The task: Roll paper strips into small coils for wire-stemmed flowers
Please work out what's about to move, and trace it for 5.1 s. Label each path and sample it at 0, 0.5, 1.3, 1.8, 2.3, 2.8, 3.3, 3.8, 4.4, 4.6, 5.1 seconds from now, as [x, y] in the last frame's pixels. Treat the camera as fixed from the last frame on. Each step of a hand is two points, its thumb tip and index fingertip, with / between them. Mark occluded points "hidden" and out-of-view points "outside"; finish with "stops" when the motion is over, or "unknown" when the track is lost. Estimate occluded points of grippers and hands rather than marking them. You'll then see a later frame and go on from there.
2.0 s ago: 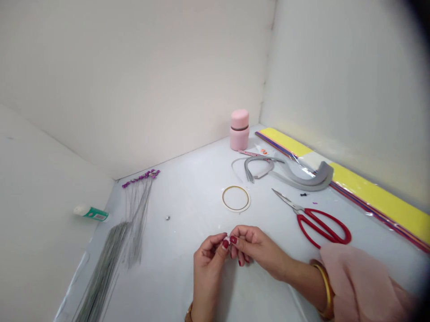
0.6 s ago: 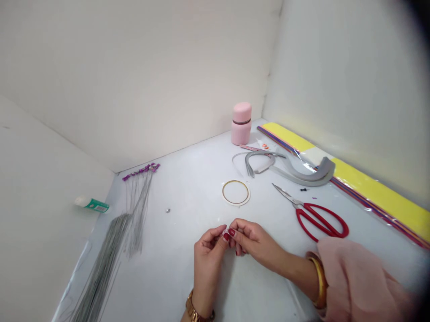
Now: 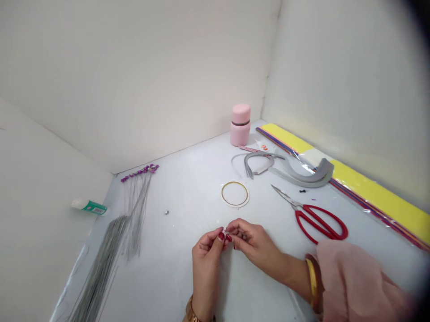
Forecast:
small pale pink paper coil: [225, 232] [224, 231] [223, 232] [224, 235] [225, 235] [227, 233] [225, 233] [227, 234] [229, 240] [230, 235] [227, 243]
left hand: [222, 235]/[223, 230] [221, 234]/[222, 227] [220, 233]/[222, 228] [219, 234]/[219, 229] [222, 235]/[222, 230] [225, 237]/[227, 232] [223, 235]/[224, 231] [224, 235]/[228, 230] [226, 238]/[231, 235] [225, 238]/[228, 228] [225, 239]/[233, 248]
right hand: [230, 236]/[227, 236] [228, 234]/[226, 234] [226, 232]/[229, 237] [229, 235]/[226, 235] [227, 235]/[230, 238] [229, 235]/[231, 239] [228, 234]/[229, 237] [228, 234]/[232, 240] [228, 233]/[231, 238] [228, 231]/[232, 237] [227, 236]/[230, 247]

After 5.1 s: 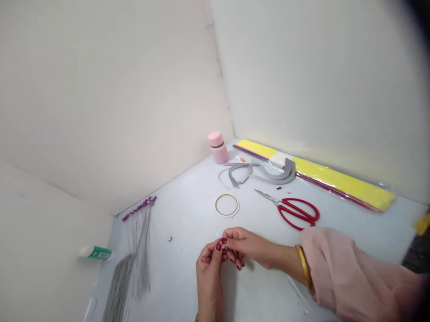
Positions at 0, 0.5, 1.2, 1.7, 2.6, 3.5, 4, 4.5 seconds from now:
left hand: [221, 244]/[229, 250] [215, 246]/[221, 251] [218, 252]/[223, 256] [218, 251]/[223, 246] [220, 255]/[224, 248] [220, 248]/[225, 248] [219, 256]/[222, 245] [220, 255]/[223, 247]

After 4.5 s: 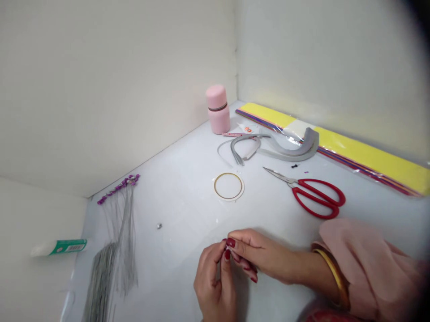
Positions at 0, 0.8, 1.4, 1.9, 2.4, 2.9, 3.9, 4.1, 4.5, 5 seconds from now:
right hand: [228, 241]/[238, 259] [226, 235]/[234, 251] [227, 236]/[238, 251] [226, 239]/[234, 257] [227, 234]/[236, 251] [227, 237]/[238, 252] [227, 235]/[232, 252] [227, 234]/[234, 250] [233, 246]/[234, 254] [238, 250]/[232, 257]

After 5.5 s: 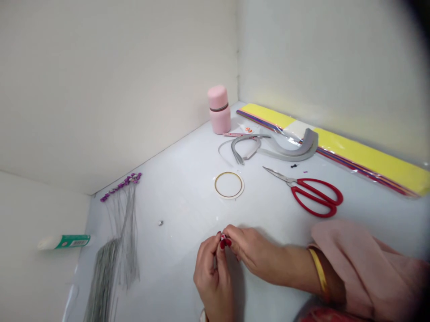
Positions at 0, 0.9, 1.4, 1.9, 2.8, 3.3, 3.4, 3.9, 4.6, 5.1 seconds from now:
right hand: [231, 243]/[231, 251] [230, 240]/[227, 244] [234, 244]/[227, 250] [230, 241]/[224, 245] [230, 242]/[217, 235] [229, 240]/[219, 236] [230, 240]/[218, 238] [231, 241]/[222, 247] [228, 234]/[216, 235] [229, 235]/[221, 237]

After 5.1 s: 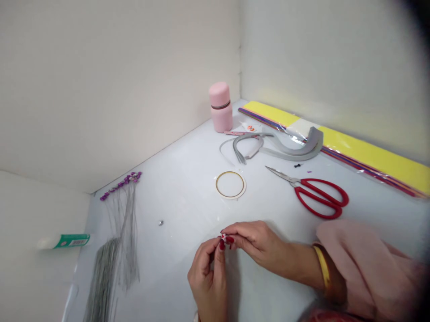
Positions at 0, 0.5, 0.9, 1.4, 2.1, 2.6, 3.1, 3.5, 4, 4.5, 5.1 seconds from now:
left hand: [220, 247]/[222, 242] [224, 252]/[225, 247] [224, 251]/[226, 253] [223, 250]/[226, 251] [219, 249]/[223, 240] [223, 250]/[224, 243] [224, 250]/[227, 250] [222, 250]/[226, 241] [221, 250]/[223, 242] [221, 252]/[227, 245] [223, 242]/[228, 245]
right hand: [231, 237]/[222, 238] [232, 241]/[222, 241] [235, 246]/[224, 247] [232, 244]/[223, 246] [233, 239]/[222, 237] [233, 240]/[222, 238] [234, 243]/[223, 243] [234, 239]/[219, 236] [231, 239]/[222, 237] [233, 240]/[224, 241] [230, 238]/[223, 244]

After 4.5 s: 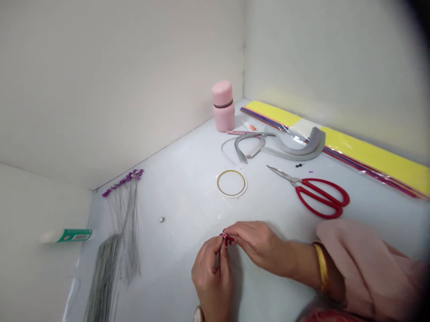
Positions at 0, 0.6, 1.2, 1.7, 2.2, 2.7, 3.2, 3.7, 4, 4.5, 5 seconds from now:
left hand: [222, 248]/[228, 242] [225, 238]/[229, 241] [224, 244]/[227, 238] [219, 242]/[221, 235] [222, 244]/[223, 234] [227, 246]/[227, 241] [224, 243]/[223, 235] [222, 244]/[223, 233] [222, 246]/[223, 233] [223, 245]/[224, 239] [225, 246]/[226, 241]
right hand: [235, 237]/[225, 238] [231, 235]/[224, 240] [225, 231]/[228, 240] [228, 238]/[220, 236] [231, 235]/[222, 237] [233, 238]/[225, 242] [232, 235]/[219, 233] [231, 234]/[223, 234] [231, 237]/[222, 235] [232, 234]/[223, 236] [234, 238]/[225, 240]

